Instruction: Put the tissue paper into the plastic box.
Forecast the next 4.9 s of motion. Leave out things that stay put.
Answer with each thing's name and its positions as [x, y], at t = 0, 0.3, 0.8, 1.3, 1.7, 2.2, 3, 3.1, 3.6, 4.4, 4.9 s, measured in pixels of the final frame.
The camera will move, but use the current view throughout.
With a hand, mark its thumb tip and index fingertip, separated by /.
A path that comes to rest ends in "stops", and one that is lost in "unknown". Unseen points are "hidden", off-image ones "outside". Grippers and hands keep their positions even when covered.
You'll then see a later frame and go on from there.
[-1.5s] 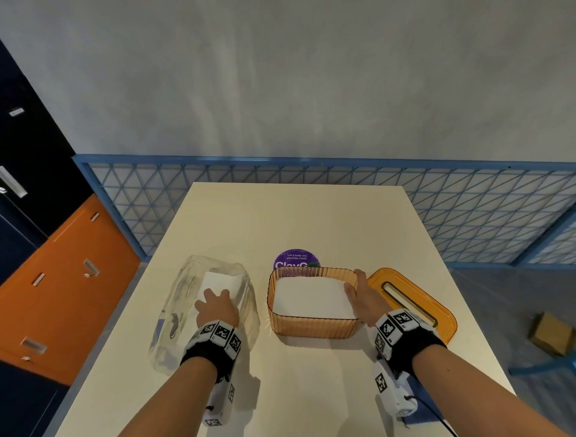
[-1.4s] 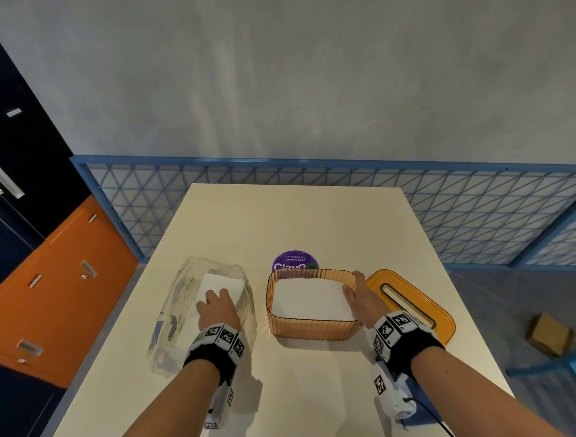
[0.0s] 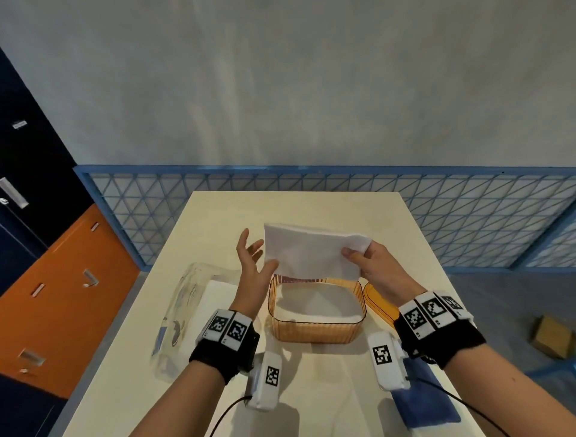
white tissue stack: [313, 251] [313, 262] [317, 272] [318, 290] [318, 289] [318, 289] [316, 302] stops
white tissue stack: [212, 311] [212, 311] [212, 311] [212, 311] [212, 311] [212, 311] [212, 311] [212, 311] [212, 311] [212, 311] [218, 290]
left hand: [280, 256]/[250, 228] [277, 268]/[272, 246] [284, 276]/[286, 267] [282, 293]/[289, 283] [282, 279]/[284, 272] [282, 275]/[279, 266] [295, 313]/[311, 294] [292, 315]/[307, 295] [236, 283]/[236, 273] [234, 318]/[224, 311] [230, 305]/[222, 304]
right hand: [342, 248]/[337, 240] [341, 258]/[336, 254] [343, 268]/[344, 257] [342, 292]/[349, 261] [344, 287]/[346, 275] [343, 274]/[343, 272] [338, 315]/[323, 289] [338, 318]/[323, 291] [351, 282]/[346, 268] [348, 287]/[351, 272] [347, 288]/[350, 273]

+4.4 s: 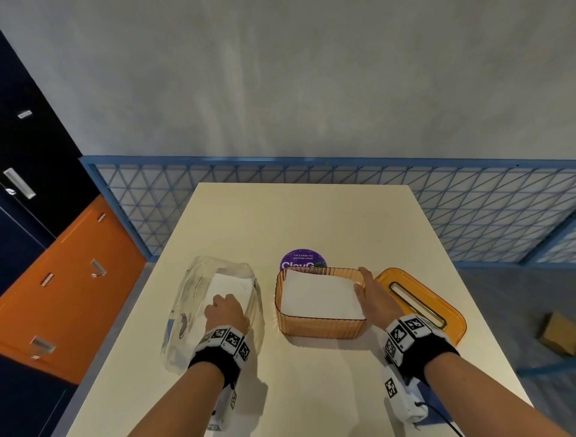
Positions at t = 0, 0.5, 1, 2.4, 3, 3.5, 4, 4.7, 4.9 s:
white tissue stack: [225, 294] [226, 288] [236, 273] [332, 263] [337, 258] [330, 281] [328, 281] [328, 293] [325, 293]
left hand: [240, 311]/[230, 304] [236, 298]/[228, 297] [219, 287]/[220, 286] [299, 254]/[302, 247] [297, 250]/[301, 240] [297, 282]/[303, 271] [289, 274]/[286, 275] [306, 287]/[311, 263] [310, 307]/[322, 289]
right hand: [356, 282]/[359, 267] [355, 283]/[358, 267] [351, 284]/[357, 269] [348, 270]/[349, 255] [361, 278]/[344, 252] [351, 289]/[345, 275] [353, 290]/[353, 276] [347, 288]/[335, 265] [343, 309]/[321, 286]

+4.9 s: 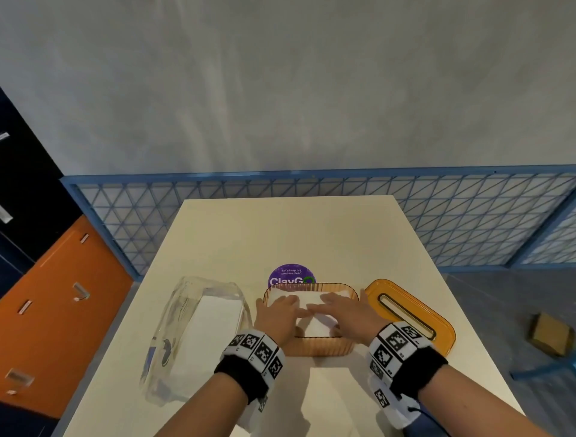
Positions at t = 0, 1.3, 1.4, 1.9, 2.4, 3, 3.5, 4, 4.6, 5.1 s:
left hand: [299, 325]/[310, 305] [233, 342]/[219, 330] [230, 340]/[219, 327] [231, 314]/[219, 307] [316, 319]/[329, 310] [339, 321]/[335, 316] [331, 317]/[333, 314] [324, 312]/[321, 312] [330, 321]/[339, 319] [341, 322]/[340, 320]
right hand: [332, 326]/[309, 302] [345, 299]/[352, 280] [345, 301]/[353, 279] [346, 295]/[351, 282] [358, 310]/[355, 319] [359, 316]/[350, 323] [342, 320]/[337, 320] [342, 326]/[336, 325] [343, 321]/[343, 319] [348, 321]/[346, 321]

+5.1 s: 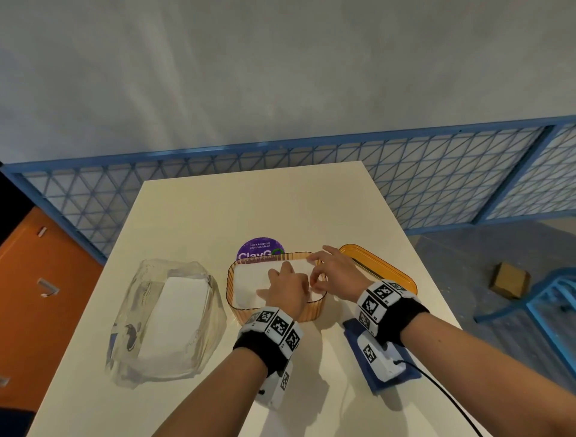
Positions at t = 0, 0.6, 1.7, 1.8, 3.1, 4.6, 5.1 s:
white tissue stack: [175, 318] [175, 318] [175, 318] [175, 318] [164, 303] [268, 263] [278, 264]
left hand: [306, 289]/[306, 287] [302, 287]/[310, 290] [186, 288]/[200, 284] [172, 292]/[185, 288] [183, 312]/[180, 313] [243, 283]/[265, 264] [284, 299]/[284, 265]
right hand: [313, 287]/[311, 287] [325, 285]/[318, 299] [302, 284]/[286, 274] [306, 285]/[286, 271] [310, 290]/[286, 271] [307, 286]/[305, 261] [296, 260]/[290, 252]

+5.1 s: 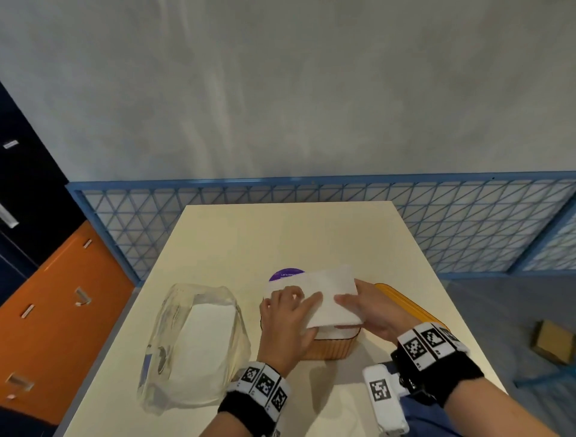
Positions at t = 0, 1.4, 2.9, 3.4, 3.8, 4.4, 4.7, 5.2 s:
white tissue stack: [317, 296] [315, 308] [310, 318] [305, 316] stops
white tissue stack: [203, 345] [203, 345] [203, 345] [203, 345] [199, 320] [198, 308] [189, 283] [302, 285]
left hand: [318, 333]/[321, 298] [279, 303]/[282, 297] [278, 313]/[294, 300] [232, 340]/[206, 327] [219, 335]/[212, 331] [199, 322]/[199, 318] [195, 296]/[193, 295] [306, 311]/[301, 270]
right hand: [334, 294]/[326, 285] [340, 301]/[335, 290] [339, 322]/[323, 304] [335, 314]/[328, 305] [334, 311]/[327, 306] [334, 311]/[325, 302] [323, 290]/[313, 284] [318, 273]/[306, 267]

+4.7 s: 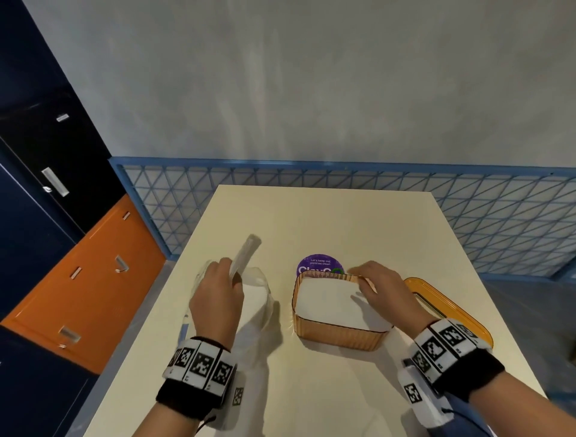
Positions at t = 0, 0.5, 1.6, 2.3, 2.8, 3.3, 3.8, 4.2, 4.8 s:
white tissue stack: [239, 260] [350, 272] [348, 295] [345, 303] [344, 307] [339, 301] stops
left hand: [232, 274]/[230, 273] [344, 298]/[339, 257] [310, 281]/[308, 263] [328, 314]/[347, 294] [307, 305]/[341, 291] [306, 304]/[323, 291] [248, 310]/[236, 302] [262, 321]/[242, 305] [253, 308]/[243, 301]
right hand: [357, 279]/[348, 272] [356, 262]/[344, 254] [378, 298]/[378, 294] [360, 315]/[342, 285] [372, 318]/[346, 288] [373, 302]/[355, 288] [384, 299]/[382, 271] [386, 305]/[385, 272] [385, 307]/[385, 272]

